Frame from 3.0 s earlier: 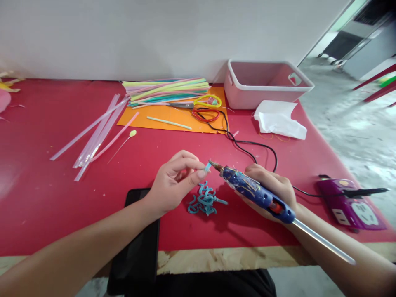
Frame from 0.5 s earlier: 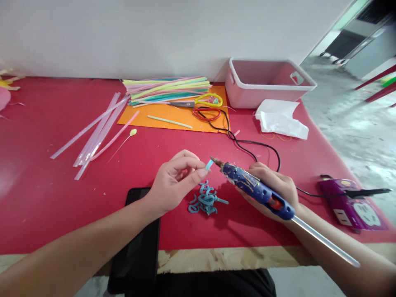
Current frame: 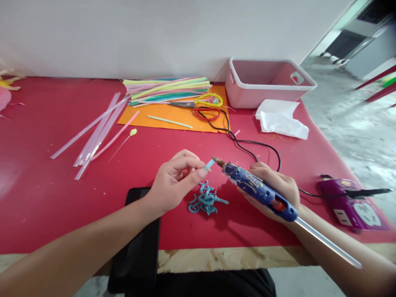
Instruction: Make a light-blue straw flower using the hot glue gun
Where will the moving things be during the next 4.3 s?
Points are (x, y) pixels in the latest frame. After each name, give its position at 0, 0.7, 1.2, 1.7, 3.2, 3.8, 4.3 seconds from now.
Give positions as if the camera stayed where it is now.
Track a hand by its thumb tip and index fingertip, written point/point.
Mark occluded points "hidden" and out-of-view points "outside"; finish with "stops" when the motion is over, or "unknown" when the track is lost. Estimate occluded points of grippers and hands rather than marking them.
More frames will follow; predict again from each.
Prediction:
blue hot glue gun: (259, 191) (258, 194) (257, 195) (255, 200) (258, 202) (256, 194) (257, 201)
right hand: (244, 188)/(243, 183) (245, 190)/(241, 184) (243, 192)/(239, 185) (247, 195)/(238, 187) (251, 197)/(240, 187) (245, 192)/(239, 182) (250, 196)/(240, 187)

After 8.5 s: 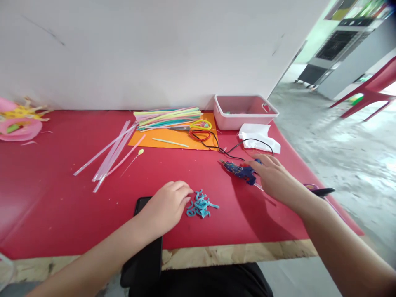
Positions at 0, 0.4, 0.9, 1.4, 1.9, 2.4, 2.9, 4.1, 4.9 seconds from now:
pile of curled light-blue straw pieces: (200, 205) (201, 206) (200, 199) (200, 201) (202, 188) (201, 198) stops
left hand: (189, 198)/(195, 198) (202, 217)/(202, 196) (197, 194)/(201, 193) (193, 213)/(198, 197) (197, 182)/(197, 182) (193, 178)/(195, 176) (195, 178)/(196, 181) (198, 180)/(199, 180) (188, 169)/(192, 171)
right hand: (255, 174)/(241, 166) (206, 223)/(202, 198) (210, 192)/(203, 192) (205, 214)/(199, 193) (206, 191)/(203, 187) (213, 184)/(213, 186) (211, 205)/(207, 209) (204, 204)/(209, 172) (209, 192)/(203, 192)

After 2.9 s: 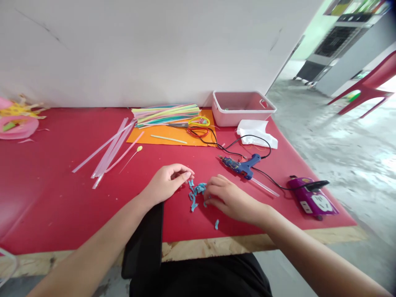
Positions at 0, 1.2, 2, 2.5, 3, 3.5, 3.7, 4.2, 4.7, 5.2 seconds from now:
yellow flower bud on thin stick: (139, 148) (139, 148) (139, 148) (139, 148) (139, 148) (139, 148) (139, 148) (139, 149) (139, 149) (174, 151)
left hand: (194, 172)/(194, 176) (197, 175)/(198, 175) (187, 163)/(190, 166) (185, 161)/(187, 164) (181, 158)/(182, 161) (181, 159)/(182, 161) (174, 147)/(173, 146) (170, 130)/(165, 127) (142, 150)/(139, 152) (179, 150)/(174, 159)
right hand: (209, 199)/(206, 203) (202, 198)/(208, 167) (207, 186)/(201, 186) (209, 171)/(204, 174) (205, 186)/(199, 187) (213, 172)/(219, 182) (211, 174)/(217, 185) (214, 175)/(221, 188) (220, 169)/(221, 176) (253, 164)/(238, 161)

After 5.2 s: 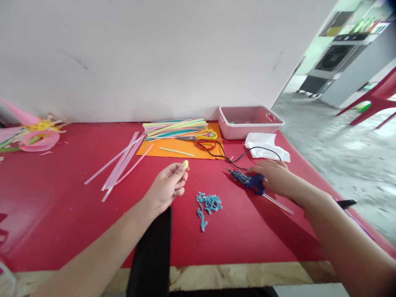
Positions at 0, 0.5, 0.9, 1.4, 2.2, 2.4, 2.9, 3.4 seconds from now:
blue hot glue gun: (252, 181) (259, 188) (256, 204) (257, 204) (256, 202) (254, 203) (254, 203) (257, 202)
yellow flower bud on thin stick: (185, 165) (195, 175) (203, 185) stops
left hand: (190, 165)/(184, 173) (197, 179)/(194, 184) (201, 192)/(199, 195) (201, 192)/(200, 195) (201, 190)/(197, 194) stops
right hand: (266, 178)/(249, 175) (243, 186)/(241, 178) (244, 196)/(237, 191) (243, 194)/(241, 195) (245, 198)/(242, 193) (243, 197)/(237, 190) (243, 200)/(241, 194) (245, 198)/(244, 196)

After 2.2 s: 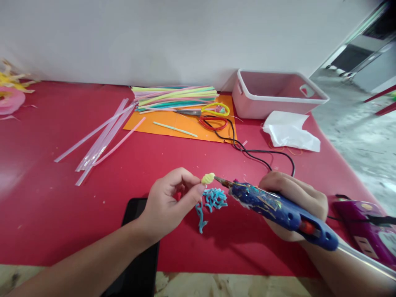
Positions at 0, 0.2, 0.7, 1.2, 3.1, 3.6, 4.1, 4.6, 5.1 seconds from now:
blue hot glue gun: (282, 213) (280, 213) (278, 211) (282, 212) (288, 222) (290, 224) (294, 225) (297, 227) (296, 229)
left hand: (202, 187)/(197, 192) (202, 186)/(196, 191) (202, 184)/(197, 193) (202, 185)/(200, 193) (204, 185)/(200, 200) (205, 186)/(202, 195) (205, 188)/(203, 195) (205, 187)/(204, 194) (206, 187)/(204, 198)
right hand: (268, 206)/(262, 198) (264, 204)/(256, 192) (262, 207)/(261, 197) (265, 204)/(264, 200) (269, 199)/(265, 204) unknown

